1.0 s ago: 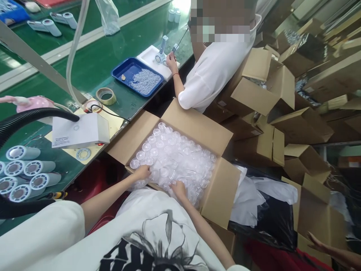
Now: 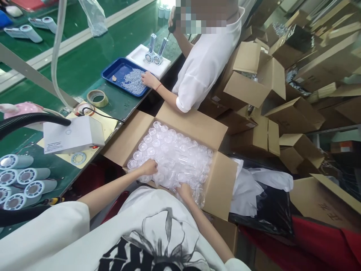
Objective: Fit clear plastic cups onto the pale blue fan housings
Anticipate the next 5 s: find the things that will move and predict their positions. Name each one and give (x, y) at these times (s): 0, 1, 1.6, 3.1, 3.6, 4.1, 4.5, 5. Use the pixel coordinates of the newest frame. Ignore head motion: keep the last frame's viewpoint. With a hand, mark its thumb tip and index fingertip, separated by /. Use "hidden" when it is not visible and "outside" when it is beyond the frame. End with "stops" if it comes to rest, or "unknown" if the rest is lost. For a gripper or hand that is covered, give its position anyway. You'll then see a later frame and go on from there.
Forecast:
crumpled translucent plastic bags: (179, 183) (202, 202) (196, 195) (178, 175) (191, 181) (257, 182) (256, 184) (242, 183)
left hand: (161, 169)/(160, 168) (162, 158)/(161, 157) (161, 157)/(160, 154) (165, 146)/(163, 146) (205, 159)/(202, 158) (199, 146)/(198, 137) (189, 152)/(186, 153) (176, 130)/(175, 129)
right hand: (175, 187)/(178, 186) (187, 189)/(189, 189) (177, 190)/(180, 186) (178, 164)/(178, 167) unknown

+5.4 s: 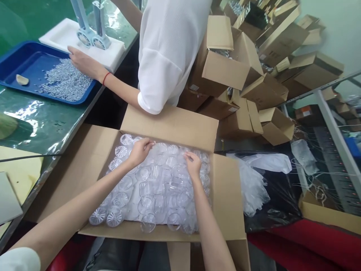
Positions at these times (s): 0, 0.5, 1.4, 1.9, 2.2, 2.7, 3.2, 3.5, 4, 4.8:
crumpled translucent plastic bags: (172, 156) (182, 162) (172, 156) (164, 169) (162, 168) (150, 192) (153, 191) (159, 193) (169, 177) (167, 181)
left hand: (154, 144)/(154, 147) (166, 169)/(161, 175) (165, 144)/(163, 146) (159, 161)/(156, 164) (152, 157)/(147, 157) (143, 191)/(146, 180) (134, 196)/(144, 188) (144, 206)/(147, 210) (160, 158)/(159, 159) (160, 162)/(160, 167)
right hand: (185, 152)/(186, 153) (195, 157)/(192, 150) (181, 146)/(182, 151) (174, 149)/(173, 150) (180, 150)/(179, 152) (170, 159)/(173, 159) (183, 159)/(183, 162) (189, 156)/(188, 159) (187, 181)/(196, 182) (188, 164)/(185, 166)

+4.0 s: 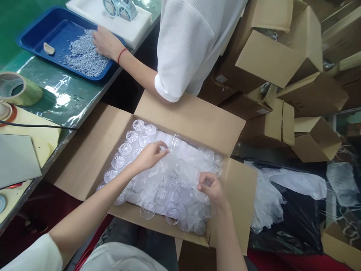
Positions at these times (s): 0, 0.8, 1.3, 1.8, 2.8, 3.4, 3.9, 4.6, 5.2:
crumpled translucent plastic bags: (175, 172) (173, 175) (172, 173) (158, 190) (154, 145) (153, 149) (157, 164) (149, 193) (150, 179)
left hand: (169, 151)/(168, 150) (169, 155)/(168, 159) (163, 154)/(164, 156) (169, 173)/(163, 173) (145, 129)/(146, 128) (147, 130)/(152, 131) (157, 161)/(160, 159) (148, 197)/(147, 195) (143, 179)/(147, 176)
right hand: (195, 182)/(204, 185) (198, 162)/(194, 163) (193, 166)/(191, 160) (204, 160)/(201, 160) (164, 146)/(163, 142) (160, 140)/(160, 143) (174, 145)/(176, 147) (148, 140)/(147, 141) (147, 145)/(147, 146)

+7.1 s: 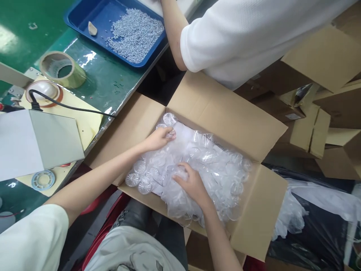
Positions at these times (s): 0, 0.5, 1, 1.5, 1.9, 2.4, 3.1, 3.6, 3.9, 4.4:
crumpled translucent plastic bags: (178, 173) (168, 167) (198, 172) (177, 170) (169, 172) (172, 177) (165, 181) (161, 203) (167, 218) hidden
left hand: (175, 139)/(174, 141) (172, 136)/(168, 140) (167, 165)/(168, 156) (169, 140)/(165, 148) (155, 141)/(154, 151) (154, 174)/(158, 169) (158, 164)/(154, 162) (163, 174)/(159, 173) (168, 195)/(166, 192) (151, 192)/(154, 197)
right hand: (174, 176)/(175, 168) (184, 151)/(179, 149) (220, 156)/(223, 154) (175, 203)/(176, 185) (191, 193)/(191, 197) (185, 188)/(178, 179) (189, 182)/(190, 177) (172, 186)/(182, 170) (186, 190)/(185, 183) unknown

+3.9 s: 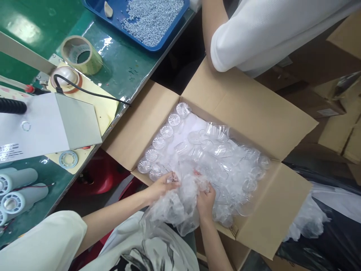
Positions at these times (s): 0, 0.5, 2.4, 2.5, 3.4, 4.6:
crumpled translucent plastic bags: (176, 203) hidden (166, 174) (166, 174) (180, 184) (183, 143)
left hand: (178, 182)/(176, 179) (160, 178)/(163, 183) unknown

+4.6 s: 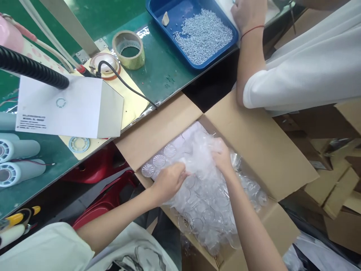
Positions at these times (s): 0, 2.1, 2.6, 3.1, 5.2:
crumpled translucent plastic bags: (200, 158) (159, 191) (174, 180) (208, 185) (285, 253)
right hand: (209, 147)/(208, 142) (153, 172)/(154, 166) (176, 174)/(167, 165) (214, 188)/(211, 181) (287, 249)/(285, 250)

